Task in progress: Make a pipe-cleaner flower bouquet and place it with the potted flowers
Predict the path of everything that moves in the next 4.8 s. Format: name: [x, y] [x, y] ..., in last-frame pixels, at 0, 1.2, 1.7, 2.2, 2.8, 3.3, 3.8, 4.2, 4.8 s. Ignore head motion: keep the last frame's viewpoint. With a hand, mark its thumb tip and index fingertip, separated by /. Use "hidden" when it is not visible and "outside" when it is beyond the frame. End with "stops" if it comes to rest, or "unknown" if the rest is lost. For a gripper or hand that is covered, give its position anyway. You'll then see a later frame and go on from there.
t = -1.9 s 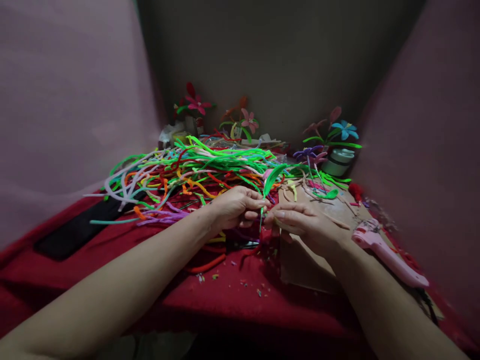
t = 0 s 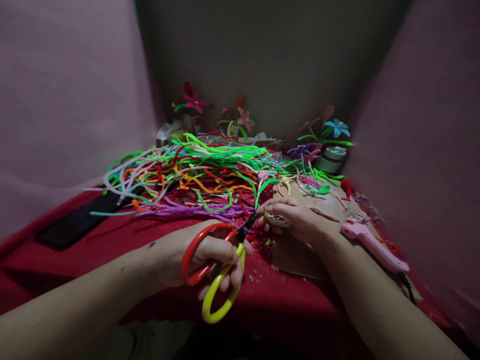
red and yellow handled scissors: [225, 258] [226, 248] [215, 253] [207, 223] [193, 213] stops
yellow tape roll with white core: [277, 219] [280, 217] [276, 215] [278, 215] [278, 215] [279, 213] [283, 208] [282, 207] [279, 207]
pink pipe-cleaner tulip with green leaf: [263, 184] [262, 186] [259, 187] [259, 188] [260, 187] [282, 173] [286, 167] [271, 184] [271, 180]
left hand: [239, 261]/[253, 261] [240, 257]/[237, 263] [226, 270]/[222, 280] [206, 219]/[200, 220] [244, 218]/[238, 226] [246, 216]/[243, 227] [243, 204]/[241, 205] [253, 198]/[252, 202] [269, 197]/[266, 198]
right hand: [263, 211]/[260, 219] [269, 209]/[263, 216] [270, 204]/[256, 209] [270, 204]/[254, 210] [272, 204]/[256, 208] [273, 201]/[252, 201] [278, 195]/[261, 194] [277, 194]/[261, 195] [269, 199]/[258, 193]

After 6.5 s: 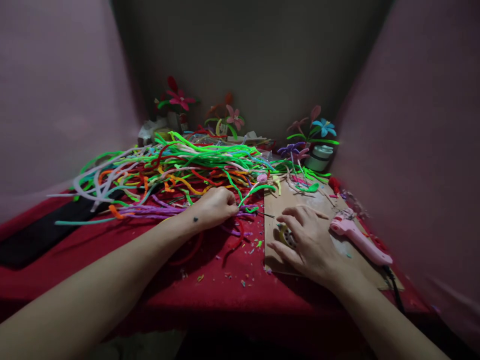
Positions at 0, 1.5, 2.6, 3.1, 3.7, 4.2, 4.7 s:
yellow tape roll with white core: [285, 236] hidden [298, 233] stops
pink pipe-cleaner tulip with green leaf: [260, 184] [278, 163] [237, 146] [239, 145] [234, 141] [255, 141] [260, 143]
purple and pink pipe-cleaner lily bunch: [293, 151] [293, 151] [293, 151] [292, 152] [299, 123] [272, 141] [237, 138]
left hand: [238, 209]/[230, 217] [249, 213]/[249, 221] [253, 198]/[244, 206] [252, 200]/[246, 208] [250, 196]/[246, 204] [244, 188]/[239, 197] [251, 198]/[246, 198]
right hand: [271, 240]/[276, 224] [249, 196]/[245, 196] [280, 173]/[274, 172] [289, 168]/[293, 167] [288, 149]/[288, 151] [245, 170]/[243, 174] [242, 183]/[240, 186]

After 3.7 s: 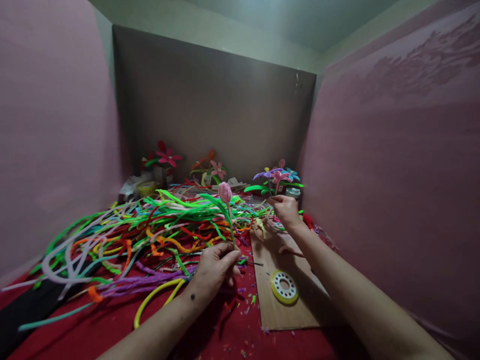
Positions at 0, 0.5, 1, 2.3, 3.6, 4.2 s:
pink pipe-cleaner tulip with green leaf: [225, 201] [243, 203] [247, 204] [229, 199] [246, 205] [252, 200]
purple and pink pipe-cleaner lily bunch: [273, 179] [256, 202] [229, 204] [233, 211] [232, 217] [228, 215]
left hand: [243, 251]/[240, 258] [238, 245]/[234, 255] [245, 255]/[240, 254] [241, 255]/[241, 259] [244, 265]/[232, 262] [243, 256]/[239, 254]
right hand: [268, 199]/[268, 200] [237, 228]/[235, 230] [236, 240]/[234, 243] [237, 245]/[236, 239] [236, 257]/[235, 250] [238, 247]/[239, 244]

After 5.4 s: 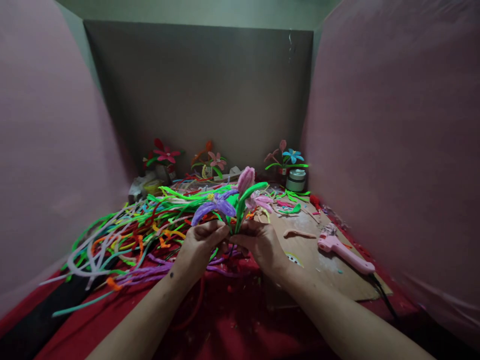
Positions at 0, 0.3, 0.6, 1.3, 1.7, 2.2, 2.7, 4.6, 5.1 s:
pink pipe-cleaner tulip with green leaf: [245, 188] [239, 187] [236, 187] [228, 188] [225, 186] [236, 178] [242, 176] [227, 181] [220, 178]
left hand: [231, 229]/[228, 240] [236, 233]/[223, 241] [235, 233]/[223, 241] [239, 234]/[237, 235] [237, 231]/[238, 230] [231, 231]/[229, 235] [222, 238]/[225, 231] unknown
right hand: [228, 236]/[232, 237] [230, 238]/[225, 235] [228, 240]/[224, 239] [226, 241]/[220, 242] [227, 239]/[226, 242] [230, 233]/[228, 235] [231, 235]/[229, 238] [227, 236]/[224, 240] [227, 238]/[225, 241]

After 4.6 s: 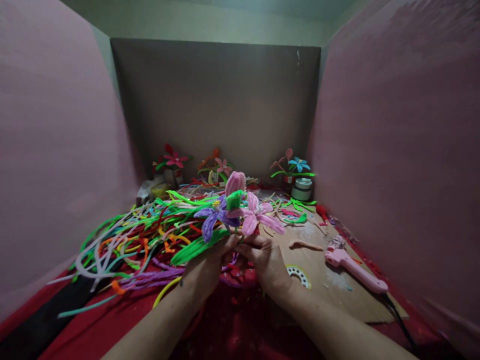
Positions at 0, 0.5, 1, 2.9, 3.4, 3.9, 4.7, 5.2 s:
pink pipe-cleaner tulip with green leaf: [235, 188] [228, 185] [226, 185] [243, 197] [239, 192] [242, 187] [238, 181] [230, 177]
purple and pink pipe-cleaner lily bunch: [234, 215] [233, 215] [235, 214] [231, 219] [229, 216] [230, 213] [225, 209] [222, 205]
right hand: [233, 244]/[230, 248] [233, 246]/[231, 249] [238, 243]/[242, 244] [236, 243]/[236, 256] [236, 240]/[228, 250] [234, 245]/[226, 255] [233, 247]/[227, 253] [250, 244]/[246, 240]

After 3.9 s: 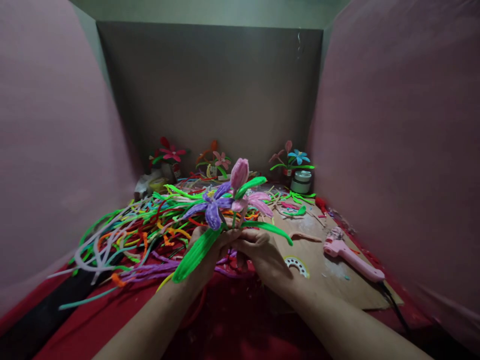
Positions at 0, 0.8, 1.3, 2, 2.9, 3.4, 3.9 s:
yellow tape roll with white core: [296, 268] [296, 268] [296, 268] [295, 260] [256, 248] [251, 253] hidden
pink pipe-cleaner tulip with green leaf: [239, 180] [235, 173] [226, 170] [213, 164] [226, 173] [233, 178] [235, 176]
purple and pink pipe-cleaner lily bunch: [227, 206] [223, 202] [219, 197] [214, 190] [223, 195] [228, 198] [230, 199]
right hand: [232, 237]/[224, 248] [231, 239]/[225, 246] [248, 237]/[244, 232] [291, 269]/[290, 235] [253, 257]/[253, 224] [255, 253]/[248, 257] [258, 244]/[256, 249]

